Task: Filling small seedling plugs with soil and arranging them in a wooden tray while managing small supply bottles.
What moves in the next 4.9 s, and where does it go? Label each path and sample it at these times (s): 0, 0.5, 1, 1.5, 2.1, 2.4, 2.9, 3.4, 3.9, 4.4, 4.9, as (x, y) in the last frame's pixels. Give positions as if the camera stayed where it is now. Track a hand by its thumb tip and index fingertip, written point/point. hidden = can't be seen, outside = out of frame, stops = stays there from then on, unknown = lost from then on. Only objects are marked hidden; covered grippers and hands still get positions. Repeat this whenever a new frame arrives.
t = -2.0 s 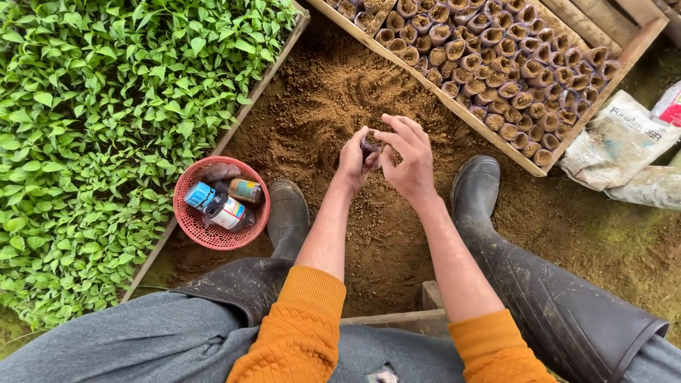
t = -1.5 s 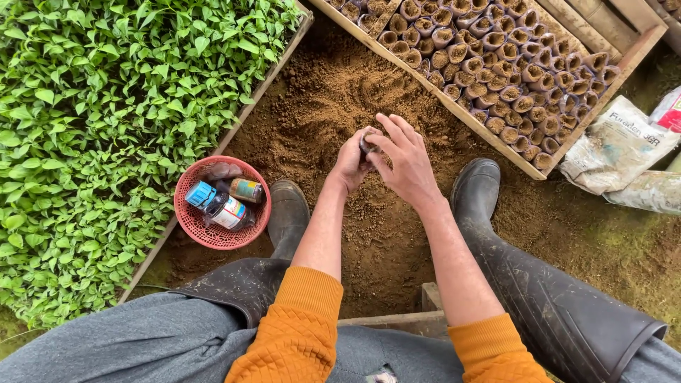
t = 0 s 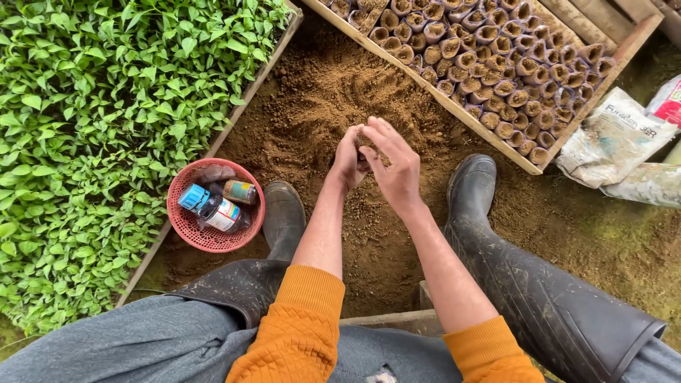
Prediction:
small soil-filled plastic seedling bag: (363, 149) (364, 148) (368, 142) (368, 142) (342, 145) (339, 145) (359, 145) (360, 145) (345, 143) (351, 141) (360, 143)
left hand: (366, 115)/(367, 141) (367, 126)/(380, 135) (369, 120)/(377, 131) (366, 120)/(378, 136) (341, 129)/(354, 139) (337, 128)/(351, 138) (362, 126)/(371, 139) (362, 125)/(375, 139) (344, 126)/(358, 135) (352, 129)/(361, 138) (363, 122)/(363, 139)
right hand: (360, 146)/(362, 130) (367, 151)/(370, 144) (364, 152)/(368, 147) (363, 155)/(370, 152) (362, 148)/(371, 123) (366, 150)/(359, 146) (360, 143)/(359, 132) (381, 148)/(358, 138) (350, 166)/(346, 153) (360, 137)/(358, 127) (361, 155)/(364, 135)

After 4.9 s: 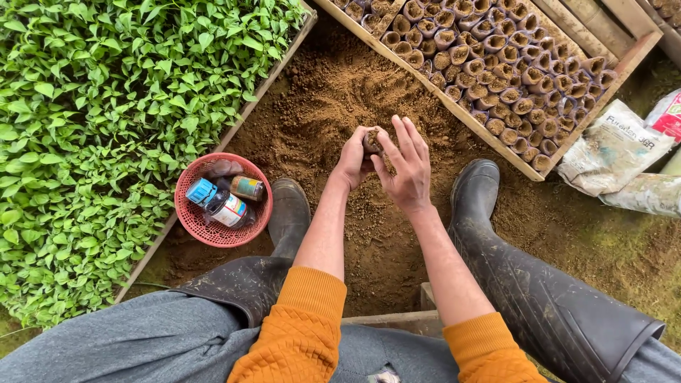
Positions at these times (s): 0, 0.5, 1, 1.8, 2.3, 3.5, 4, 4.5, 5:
small soil-filled plastic seedling bag: (372, 143) (377, 141) (377, 144) (375, 143) (376, 142) (375, 144) (379, 147) (379, 151) (390, 153)
left hand: (375, 122)/(375, 140) (379, 117)/(378, 135) (379, 125)/(391, 139) (380, 126)/(390, 140) (378, 125)/(380, 139) (375, 128)/(389, 140) (377, 132)/(391, 143) (381, 117)/(389, 143) (395, 122)/(393, 151)
right hand: (372, 155)/(377, 135) (374, 147)/(379, 138) (371, 157)/(373, 136) (372, 162)/(375, 137) (376, 158)/(377, 133) (374, 155)/(377, 141) (373, 156)/(378, 146) (375, 160)/(370, 142) (391, 163)/(389, 148)

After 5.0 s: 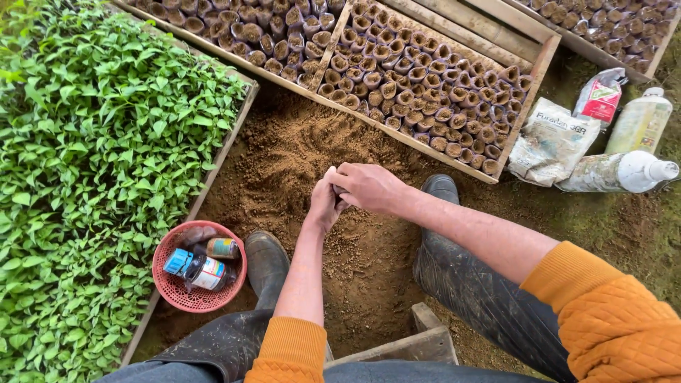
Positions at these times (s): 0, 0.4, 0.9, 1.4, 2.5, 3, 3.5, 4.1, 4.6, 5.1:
small soil-filled plastic seedling bag: (338, 189) (396, 139) (524, 42) (497, 60) (501, 68) stops
left hand: (336, 162)/(339, 187) (346, 168)/(354, 173) (368, 214)/(329, 187) (364, 209)/(328, 188) (364, 208)/(329, 186) (336, 204)/(336, 182) (266, 206)/(298, 191) (168, 209)/(187, 207) (158, 275)/(171, 273) (196, 229)/(199, 221)
right hand: (341, 198)/(336, 185) (395, 155)/(387, 144) (516, 53)/(513, 50) (500, 66)/(493, 61) (533, 43)/(526, 31) (458, 116)/(457, 119) (319, 226)/(280, 217) (229, 263)/(220, 260) (200, 249)/(203, 248) (208, 226)/(208, 230)

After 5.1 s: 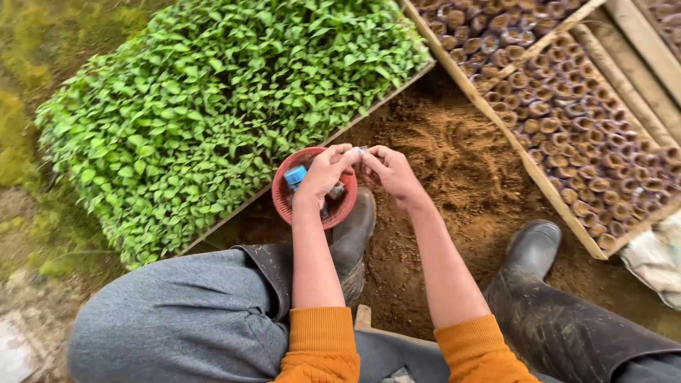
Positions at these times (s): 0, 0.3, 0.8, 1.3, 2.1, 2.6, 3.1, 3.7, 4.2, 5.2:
small clear plastic seedling bag: (359, 153) (443, 159) (518, 178) (509, 174) (498, 182) (499, 175) (505, 174) (494, 169) (498, 170) (423, 145)
left hand: (360, 152)/(351, 149) (449, 164)/(447, 149) (523, 170)/(519, 174) (515, 161)/(514, 167) (509, 180)/(496, 155) (515, 175)/(492, 150) (520, 150)/(515, 142) (496, 168)/(489, 146) (499, 166)/(483, 144) (413, 141)/(408, 119)
right hand: (364, 156)/(361, 159) (455, 159)/(450, 167) (514, 185)/(521, 167) (524, 178)/(513, 183) (509, 185)/(507, 187) (499, 179)/(496, 180) (505, 178)/(503, 179) (505, 175)/(501, 169) (485, 174)/(491, 164) (414, 176)/(442, 146)

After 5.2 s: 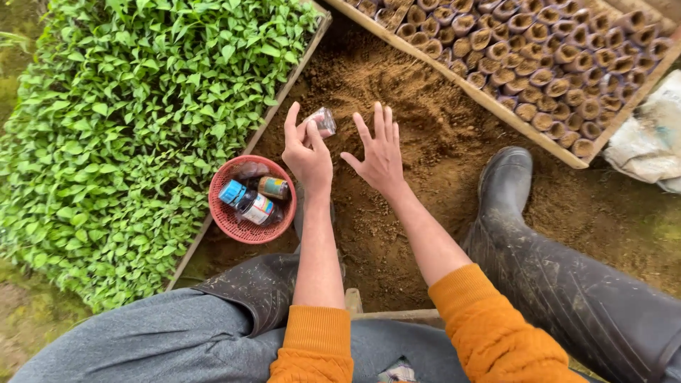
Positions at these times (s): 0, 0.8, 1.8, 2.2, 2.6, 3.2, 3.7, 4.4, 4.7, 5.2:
small clear plastic seedling bag: (321, 123) (375, 148) (372, 150) (375, 146) (368, 148) (365, 149) (374, 146) (372, 148) (363, 153) (371, 152)
left hand: (309, 124)/(293, 102) (389, 167)/(389, 169) (383, 171)/(383, 162) (390, 173)/(385, 166) (380, 173)/(380, 167) (377, 177)/(378, 168) (387, 173)/(386, 164) (385, 175)/(384, 165) (376, 181)/(374, 170) (382, 178)/(381, 168)
right hand: (341, 152)/(356, 111) (398, 137)/(391, 117) (392, 170)/(381, 149) (392, 153)/(384, 134) (388, 171)/(410, 154) (388, 150)/(380, 144) (390, 159)/(389, 130) (398, 146)/(390, 127) (389, 149)/(376, 146) (382, 160)/(377, 136)

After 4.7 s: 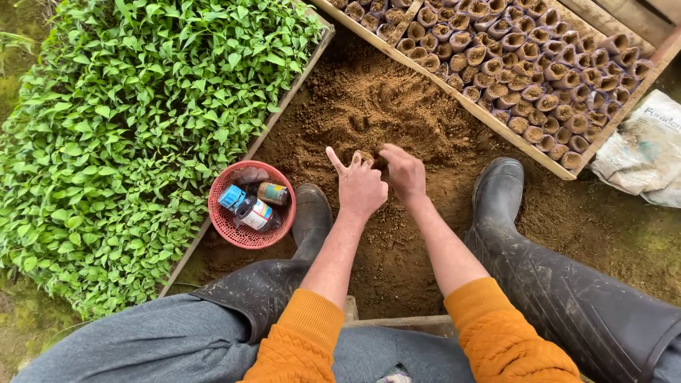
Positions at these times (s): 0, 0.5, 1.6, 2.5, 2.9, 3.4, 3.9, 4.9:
small clear plastic seedling bag: (364, 160) (372, 158) (362, 161) (384, 153) (388, 155) (367, 157) (380, 154) (387, 147)
left hand: (377, 186)/(374, 176) (383, 184)/(381, 174) (375, 186)/(374, 177) (367, 155)/(368, 154) (381, 141)/(396, 147) (359, 141)/(379, 154) (373, 138)/(389, 153) (384, 132)/(400, 139)
right hand: (389, 156)/(377, 153) (382, 166)/(378, 143) (385, 143)/(379, 140) (390, 158)/(392, 155) (387, 159)/(389, 160) (388, 157)/(382, 152) (389, 148)/(381, 140) (390, 152)/(391, 142)

